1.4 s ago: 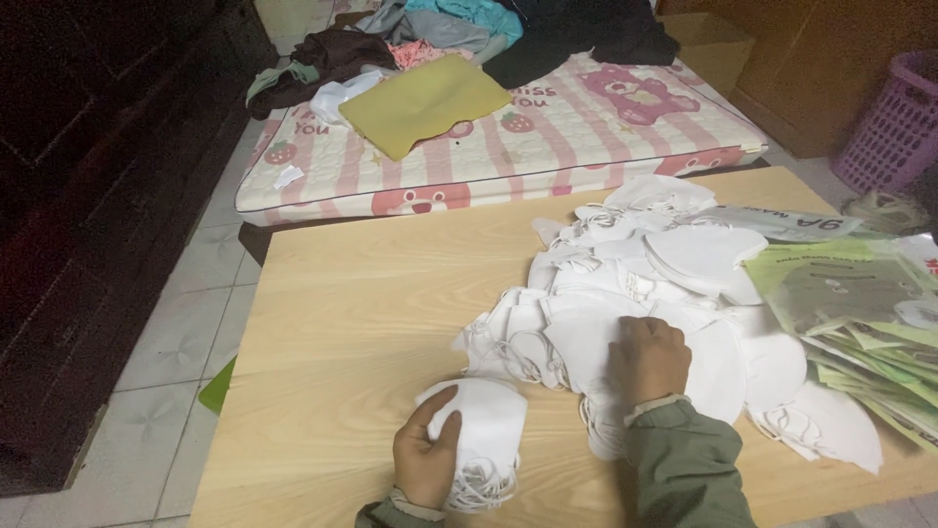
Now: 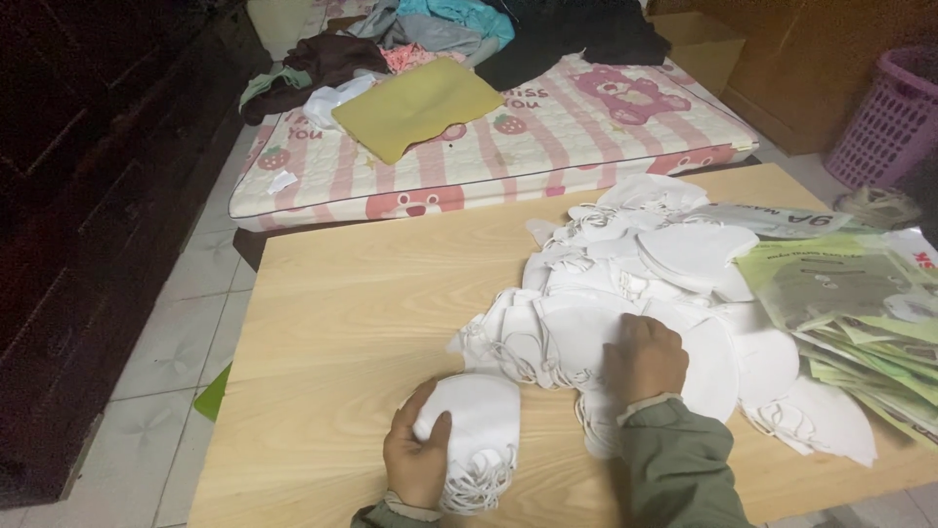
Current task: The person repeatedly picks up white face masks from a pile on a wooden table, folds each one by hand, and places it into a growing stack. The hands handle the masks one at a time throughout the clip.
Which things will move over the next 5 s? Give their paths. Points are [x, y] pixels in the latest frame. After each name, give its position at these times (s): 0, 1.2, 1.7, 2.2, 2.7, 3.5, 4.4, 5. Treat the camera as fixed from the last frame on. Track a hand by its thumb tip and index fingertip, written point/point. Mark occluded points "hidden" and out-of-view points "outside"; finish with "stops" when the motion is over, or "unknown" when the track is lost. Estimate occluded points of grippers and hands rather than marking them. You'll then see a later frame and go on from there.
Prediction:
stack of white face masks: [475, 436] [479, 431] [470, 436] [470, 435] [487, 434] [480, 436] [487, 453] [498, 472]
white face mask: hidden hidden hidden [574, 333] [574, 333] [577, 331] [474, 429] hidden
left hand: [445, 414]/[432, 385] [445, 409]/[440, 389] [442, 416]/[439, 396] stops

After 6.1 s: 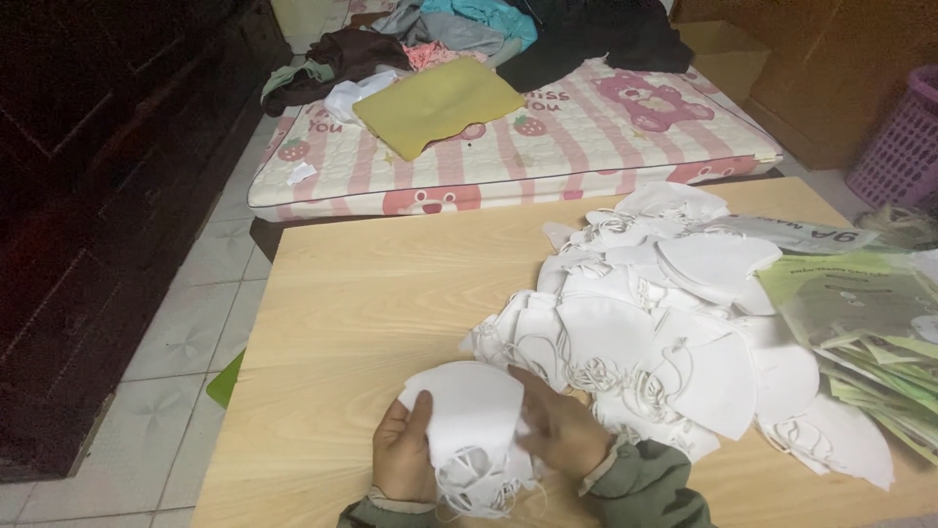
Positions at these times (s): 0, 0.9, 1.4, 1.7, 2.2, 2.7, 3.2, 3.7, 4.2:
stack of white face masks: [463, 415] [477, 412] [463, 409] [461, 407] [461, 409] [469, 416] [448, 404] [455, 407] [455, 410]
white face mask: hidden hidden hidden [597, 328] [577, 334] [476, 407] hidden hidden hidden
left hand: [425, 394]/[431, 379] [435, 392]/[444, 377] [438, 398]/[410, 377] [434, 399]/[416, 373] [433, 396]/[433, 381] [442, 398]/[441, 389] [412, 395]/[381, 373] [420, 399]/[421, 383] [423, 399]/[426, 384]
right hand: [521, 440]/[510, 369] [515, 399]/[510, 370] [567, 351]/[573, 335] [619, 342]/[645, 304] [606, 336]/[609, 331] [509, 388]/[502, 377] [631, 353]/[638, 324] [632, 351]/[636, 324] [631, 349]/[632, 350]

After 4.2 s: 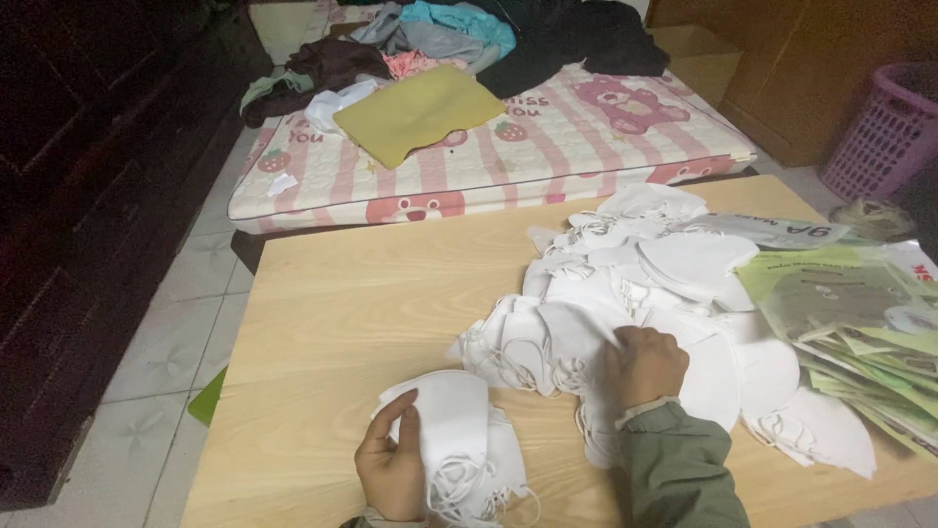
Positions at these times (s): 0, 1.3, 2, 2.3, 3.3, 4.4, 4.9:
stack of white face masks: [443, 419] [439, 418] [459, 432] [469, 431] [378, 389] [454, 387] [456, 399]
white face mask: [580, 334] [439, 414] hidden hidden hidden hidden hidden
white face mask: hidden [581, 335] [556, 345] [472, 408] hidden hidden hidden
white face mask: hidden hidden hidden hidden hidden [559, 319] [531, 352]
left hand: [409, 410]/[412, 394] [396, 407]/[403, 395] [430, 413]/[422, 401] [435, 409]/[444, 400] [336, 398]/[337, 380] [428, 377]/[411, 349] [424, 386]/[430, 371]
right hand: [617, 350]/[618, 351] [616, 353]/[617, 342] [590, 345]/[594, 334] [508, 392]/[506, 385] [470, 446]/[482, 377] [587, 325]/[595, 299] [559, 333]/[562, 333]

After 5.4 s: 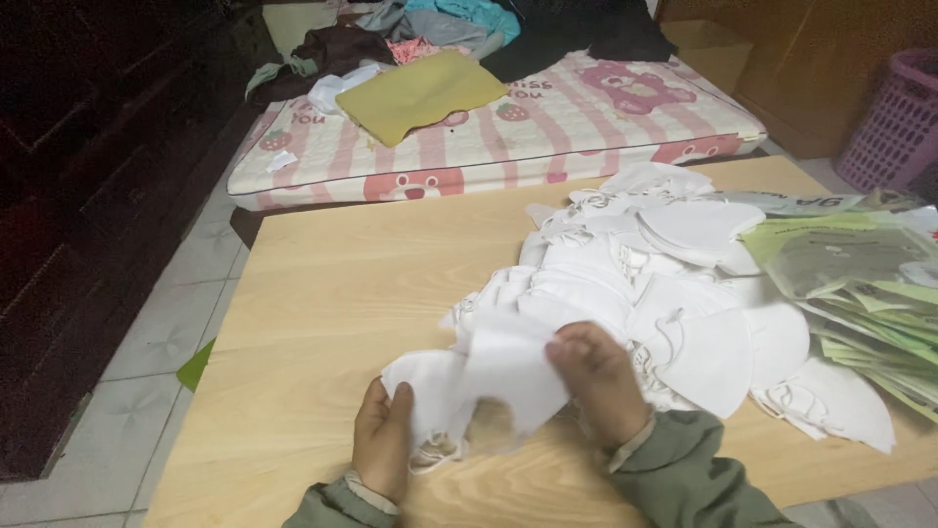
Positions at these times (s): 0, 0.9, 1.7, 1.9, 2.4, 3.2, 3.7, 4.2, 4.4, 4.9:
stack of white face masks: [424, 399] [470, 417] [461, 412] [458, 411] [467, 427] [451, 423] [469, 435] stops
white face mask: [509, 368] [473, 413] hidden hidden hidden hidden hidden hidden hidden hidden
white face mask: hidden [556, 348] [558, 357] [549, 365] [477, 429] hidden hidden hidden hidden hidden
white face mask: hidden hidden hidden hidden [565, 345] [546, 368] [484, 432] hidden hidden hidden
left hand: [404, 387]/[412, 373] [436, 401]/[417, 352] [445, 393]/[451, 378] [443, 391]/[449, 378] [441, 398]/[455, 392] [417, 395]/[416, 362] [445, 399]/[457, 398] [436, 402]/[437, 370] [437, 402]/[451, 389] [439, 400]/[450, 388]
right hand: [548, 348]/[552, 348] [576, 361]/[581, 325] [584, 343]/[586, 336] [573, 356]/[572, 349] [509, 403]/[512, 387] [569, 356]/[568, 351] [495, 416]/[495, 408] [583, 362]/[583, 334] stops

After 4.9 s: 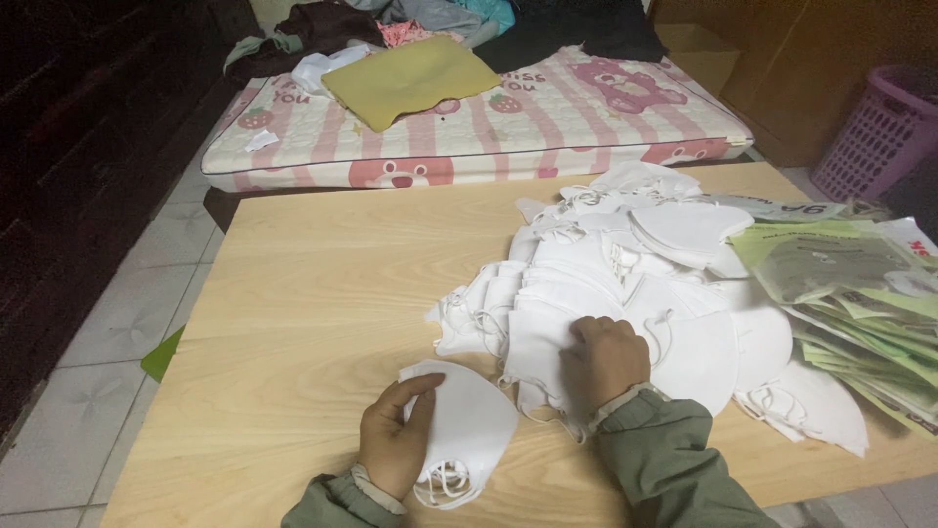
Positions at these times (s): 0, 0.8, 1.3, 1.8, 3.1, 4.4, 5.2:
white face mask: [545, 348] [471, 418] hidden hidden hidden hidden hidden
white face mask: hidden hidden [546, 367] [543, 350] [471, 418] hidden hidden
white face mask: hidden hidden hidden hidden [546, 346] [479, 426] hidden
white face mask: hidden hidden hidden hidden hidden [543, 334] [532, 350]
right hand: [577, 352]/[574, 334] [488, 402]/[489, 390] [578, 366]/[577, 346] [570, 336]/[571, 335] [567, 349]/[572, 325] [500, 383]/[503, 371] [562, 334]/[562, 337]

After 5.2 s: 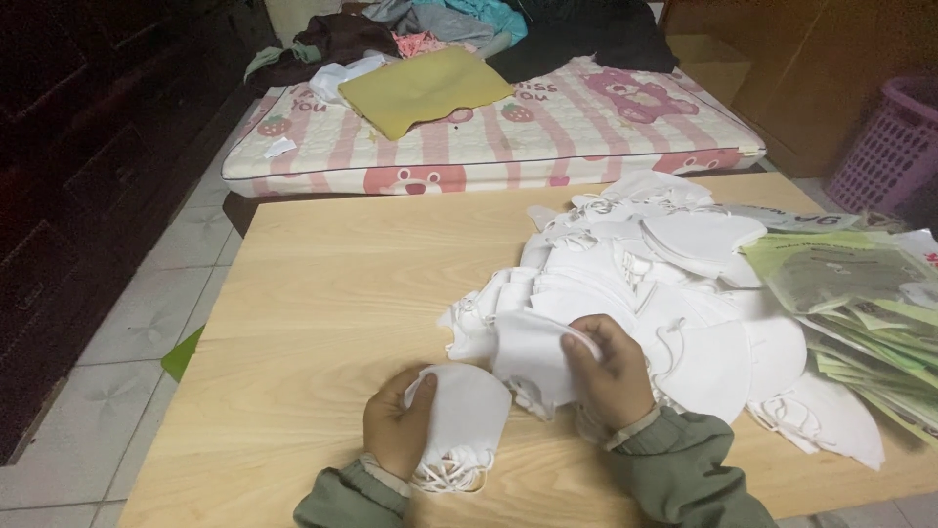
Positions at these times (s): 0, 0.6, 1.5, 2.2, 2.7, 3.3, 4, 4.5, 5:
white face mask: [538, 353] [480, 421] hidden hidden hidden hidden hidden hidden hidden
white face mask: hidden [532, 342] [535, 352] [479, 427] hidden hidden hidden hidden hidden
white face mask: hidden hidden hidden hidden [528, 378] [474, 406] hidden hidden hidden
left hand: [428, 380]/[434, 370] [430, 376]/[455, 372] [421, 388]/[437, 370] [451, 382]/[461, 382] [422, 374]/[434, 369] [432, 378]/[446, 372] [421, 368]/[435, 372] stops
right hand: [568, 338]/[568, 341] [499, 386]/[502, 388] [563, 344]/[566, 341] [498, 395]/[500, 386] [553, 350]/[554, 349] [537, 348]/[538, 343] [593, 338]/[610, 308] [594, 339]/[606, 314] [595, 339]/[605, 314]

